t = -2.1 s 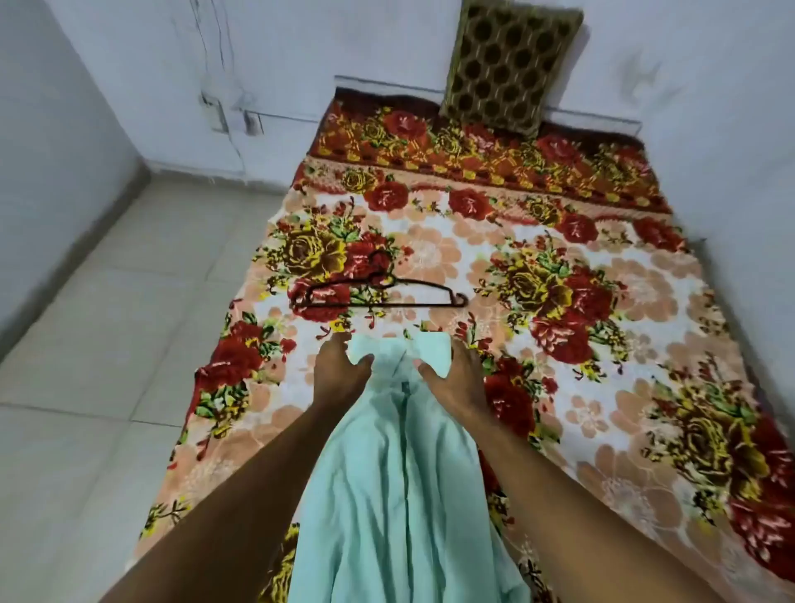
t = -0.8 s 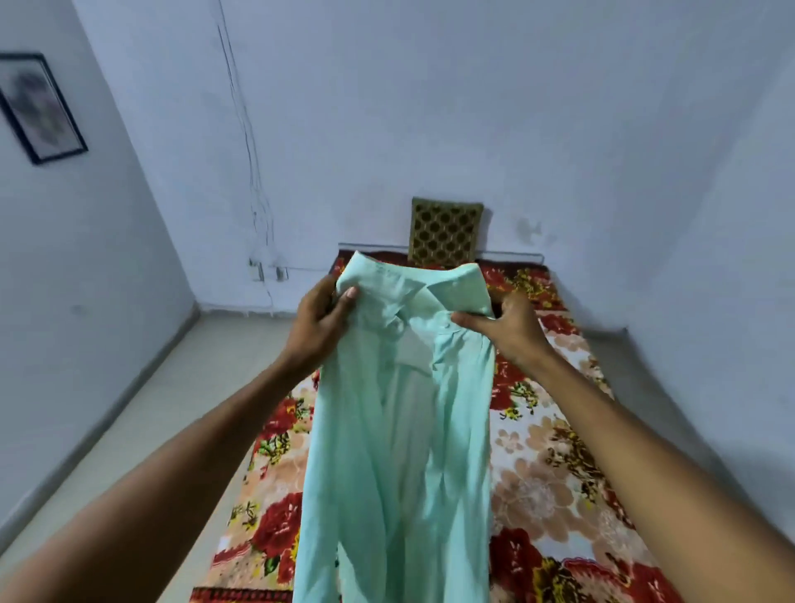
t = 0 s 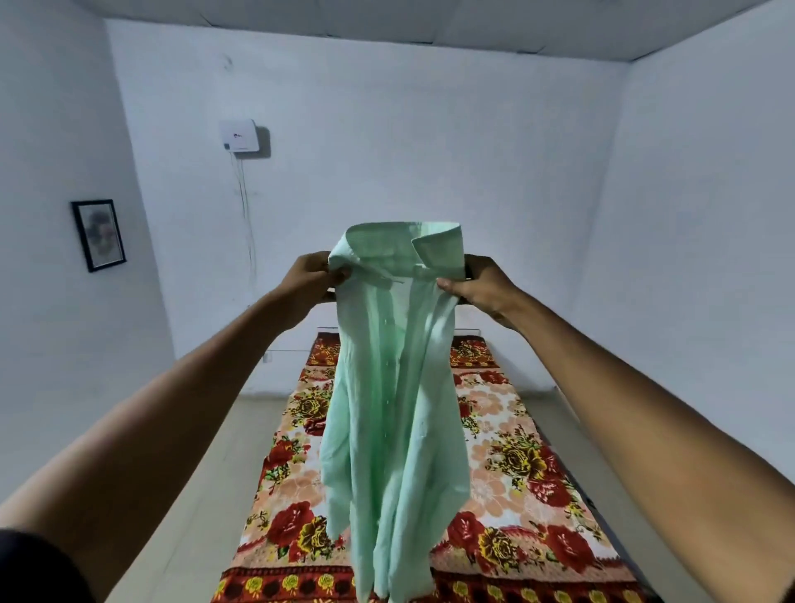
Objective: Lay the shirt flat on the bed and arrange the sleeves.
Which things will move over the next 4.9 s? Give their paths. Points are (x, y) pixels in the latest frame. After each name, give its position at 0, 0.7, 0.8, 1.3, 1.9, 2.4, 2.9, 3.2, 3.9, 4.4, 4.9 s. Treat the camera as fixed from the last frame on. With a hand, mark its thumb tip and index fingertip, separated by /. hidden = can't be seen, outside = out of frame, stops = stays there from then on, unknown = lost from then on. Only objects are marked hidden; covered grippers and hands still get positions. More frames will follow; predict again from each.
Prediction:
mint green button-up shirt: (395, 398) (410, 493) (409, 507) (398, 492) (401, 459) (394, 478) (391, 481) (388, 484) (389, 504) (385, 511) (382, 507)
left hand: (345, 276)/(353, 272) (361, 335)/(370, 337) (358, 355)/(367, 357) (358, 380)/(360, 383) (371, 382)/(371, 387) (364, 420)/(358, 428) (367, 436)/(360, 437) (358, 444)/(353, 453) (339, 484)/(337, 492) (320, 504)/(317, 507) (322, 562)/(317, 571)
right hand: (440, 285)/(437, 271) (440, 342)/(442, 331) (431, 363)/(437, 349) (428, 385)/(434, 387) (412, 384)/(419, 388) (402, 422)/(405, 423) (379, 442)/(372, 438) (383, 448)/(373, 441) (358, 475)/(355, 466) (343, 508)/(342, 497) (333, 554)/(325, 535)

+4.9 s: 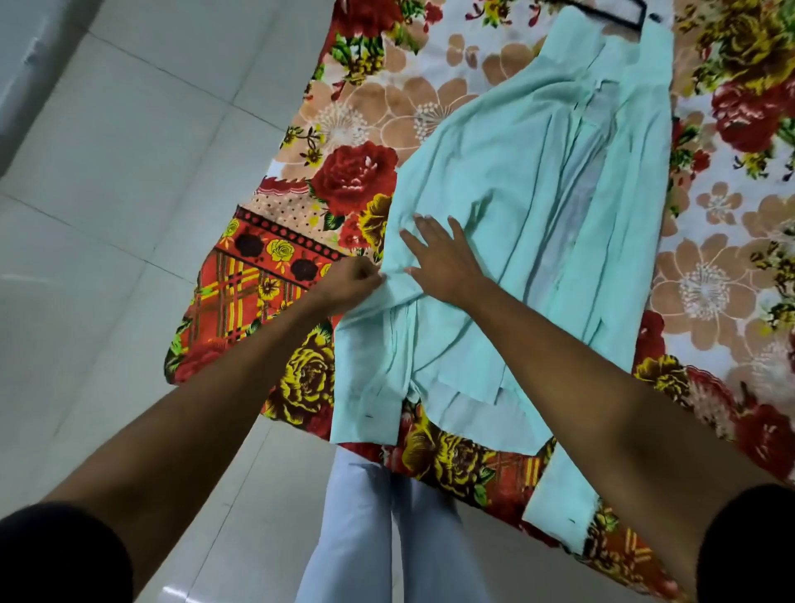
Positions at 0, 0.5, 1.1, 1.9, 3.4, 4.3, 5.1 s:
mint green button-up shirt: (522, 249) (518, 242) (527, 235) (528, 252) (566, 238) (585, 254) (586, 265)
left hand: (385, 279)/(374, 289) (355, 321)/(336, 304) (332, 348)/(326, 314) (580, 193)/(599, 155) (672, 323)/(664, 307) (673, 445)/(639, 423) (632, 346)/(619, 344)
right hand: (409, 267)/(406, 229) (380, 286)/(374, 243) (374, 299)/(376, 249) (624, 178)/(645, 148) (725, 293)/(715, 300) (671, 432)/(662, 422) (657, 368)/(667, 346)

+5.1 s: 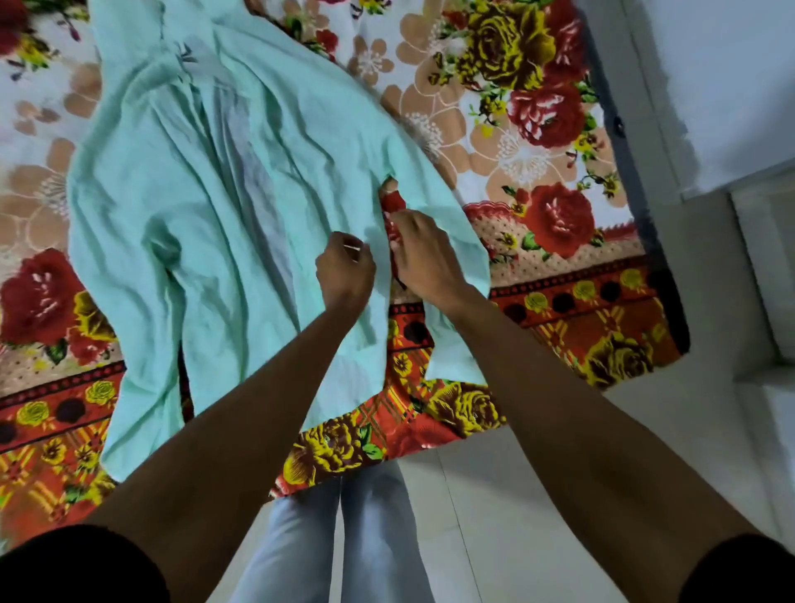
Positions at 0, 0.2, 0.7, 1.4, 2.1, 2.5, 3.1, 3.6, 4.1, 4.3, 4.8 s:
mint green button-up shirt: (261, 218) (258, 216) (260, 210) (242, 202) (250, 220) (250, 218) (247, 219) (241, 216) (244, 215) (247, 214) (238, 208)
left hand: (364, 246)/(360, 250) (296, 205)/(292, 198) (265, 131)/(257, 143) (307, 242)/(301, 262) (326, 320)/(316, 331) (342, 361)/(323, 355) (188, 229)/(182, 223) (185, 175)/(161, 138) (165, 169)/(147, 129) (171, 187)/(155, 147) (168, 183)/(141, 139)
right hand: (399, 245)/(396, 220) (336, 202)/(323, 178) (275, 122)/(267, 99) (307, 164)/(275, 132) (315, 287)/(316, 249) (346, 326)/(329, 257) (214, 175)/(193, 153) (185, 140)/(192, 141) (175, 151)/(179, 156) (176, 131)/(185, 143) (168, 192)/(185, 199)

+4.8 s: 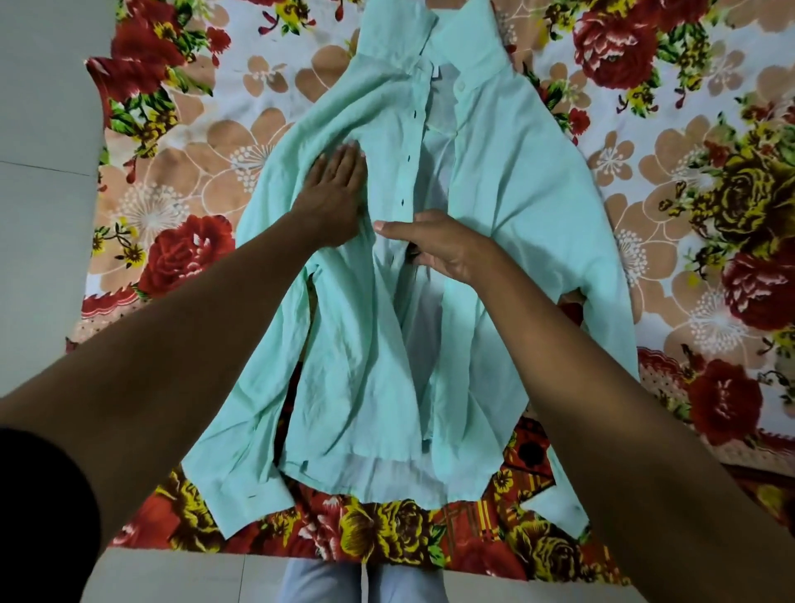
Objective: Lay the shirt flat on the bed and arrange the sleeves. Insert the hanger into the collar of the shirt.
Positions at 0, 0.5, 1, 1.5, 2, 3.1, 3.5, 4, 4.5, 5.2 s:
mint green button-up shirt: (422, 261) (431, 265) (430, 277) (430, 284) (427, 286) (431, 285) (426, 280) (428, 260) (435, 210) (437, 249)
left hand: (362, 203)/(358, 149) (375, 291)/(375, 242) (349, 324)/(365, 268) (359, 359)/(366, 310) (362, 383)/(357, 344) (376, 426)/(372, 391) (380, 245)/(371, 223) (374, 62)/(341, 22) (373, 59)/(338, 8) (430, 110)/(406, 98)
right hand: (376, 228)/(379, 234) (384, 320)/(378, 303) (374, 382)/(373, 363) (359, 432)/(383, 420) (362, 446)/(380, 435) (405, 426)/(425, 417) (400, 241)/(415, 222) (382, 33)/(385, 4) outside (426, 45)/outside

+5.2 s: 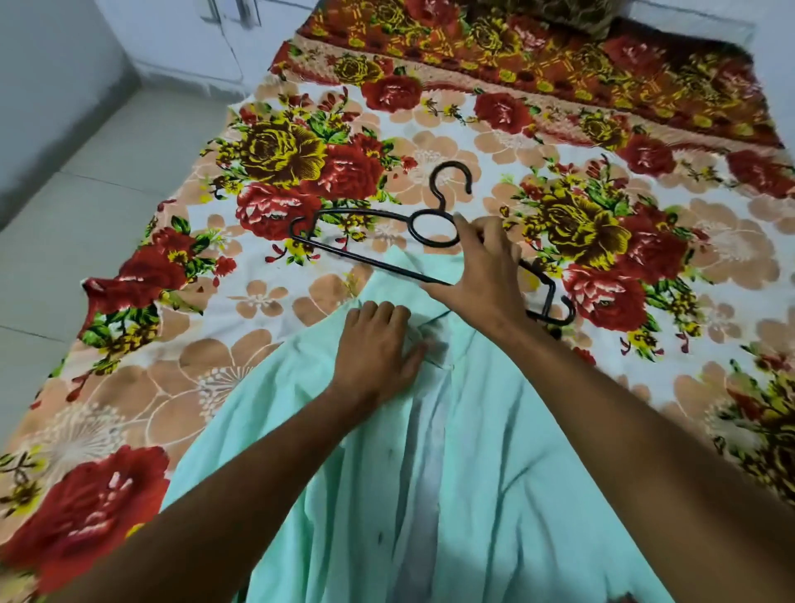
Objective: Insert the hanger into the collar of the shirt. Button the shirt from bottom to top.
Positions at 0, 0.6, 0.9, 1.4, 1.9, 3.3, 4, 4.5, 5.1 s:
mint green button-up shirt: (429, 497) (422, 552) (420, 556) (417, 517) (423, 514) (442, 519) (417, 524) (416, 513) (413, 512)
black plastic hanger: (429, 251) (513, 354) (489, 363) (439, 340) (433, 318) (426, 312) stops
left hand: (423, 342)/(400, 327) (347, 292)/(355, 300) (386, 286)/(386, 304) (434, 361)/(439, 293) (421, 350)/(447, 280) (415, 351)/(450, 268) (416, 390)/(416, 379) (352, 580)/(364, 558) outside
right hand: (421, 287)/(457, 220) (499, 390)/(551, 327) (482, 399)/(516, 329) (417, 365)/(445, 296) (455, 353)/(462, 345) (549, 299)/(541, 308) (471, 376)/(457, 363) (458, 596)/(463, 564) outside

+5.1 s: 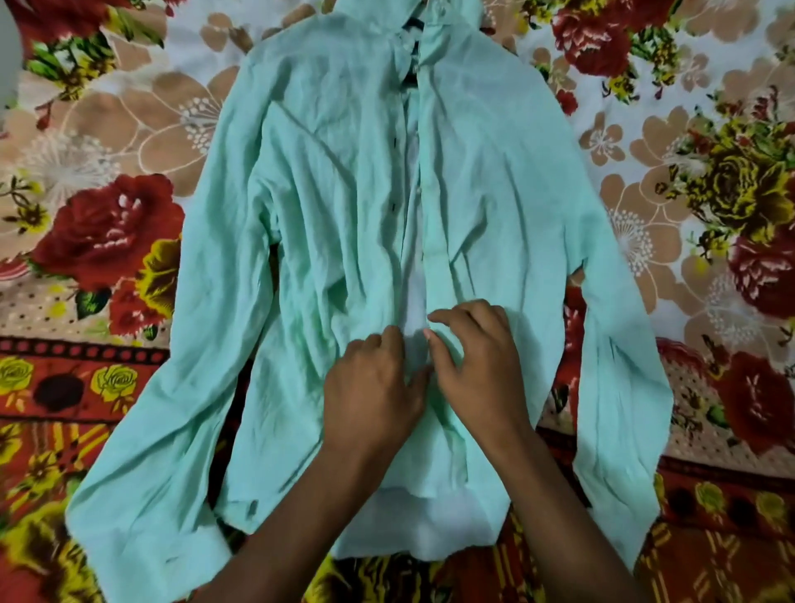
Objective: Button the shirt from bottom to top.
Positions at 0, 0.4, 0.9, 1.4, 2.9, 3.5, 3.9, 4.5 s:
mint green button-up shirt: (410, 255) (417, 287) (422, 292) (420, 289) (416, 288) (408, 283) (410, 283) (414, 289)
left hand: (423, 369)/(396, 368) (399, 407)/(394, 400) (421, 426)/(404, 422) (397, 405)/(403, 412) (408, 422)/(417, 423) (396, 354)/(395, 352) (394, 359)/(395, 367) (385, 353)/(397, 348)
right hand: (435, 330)/(436, 316) (462, 409)/(462, 395) (433, 407)/(438, 393) (441, 403)/(438, 391) (433, 414)/(428, 420) (406, 336)/(408, 338) (395, 340)/(404, 349) (419, 337)/(417, 333)

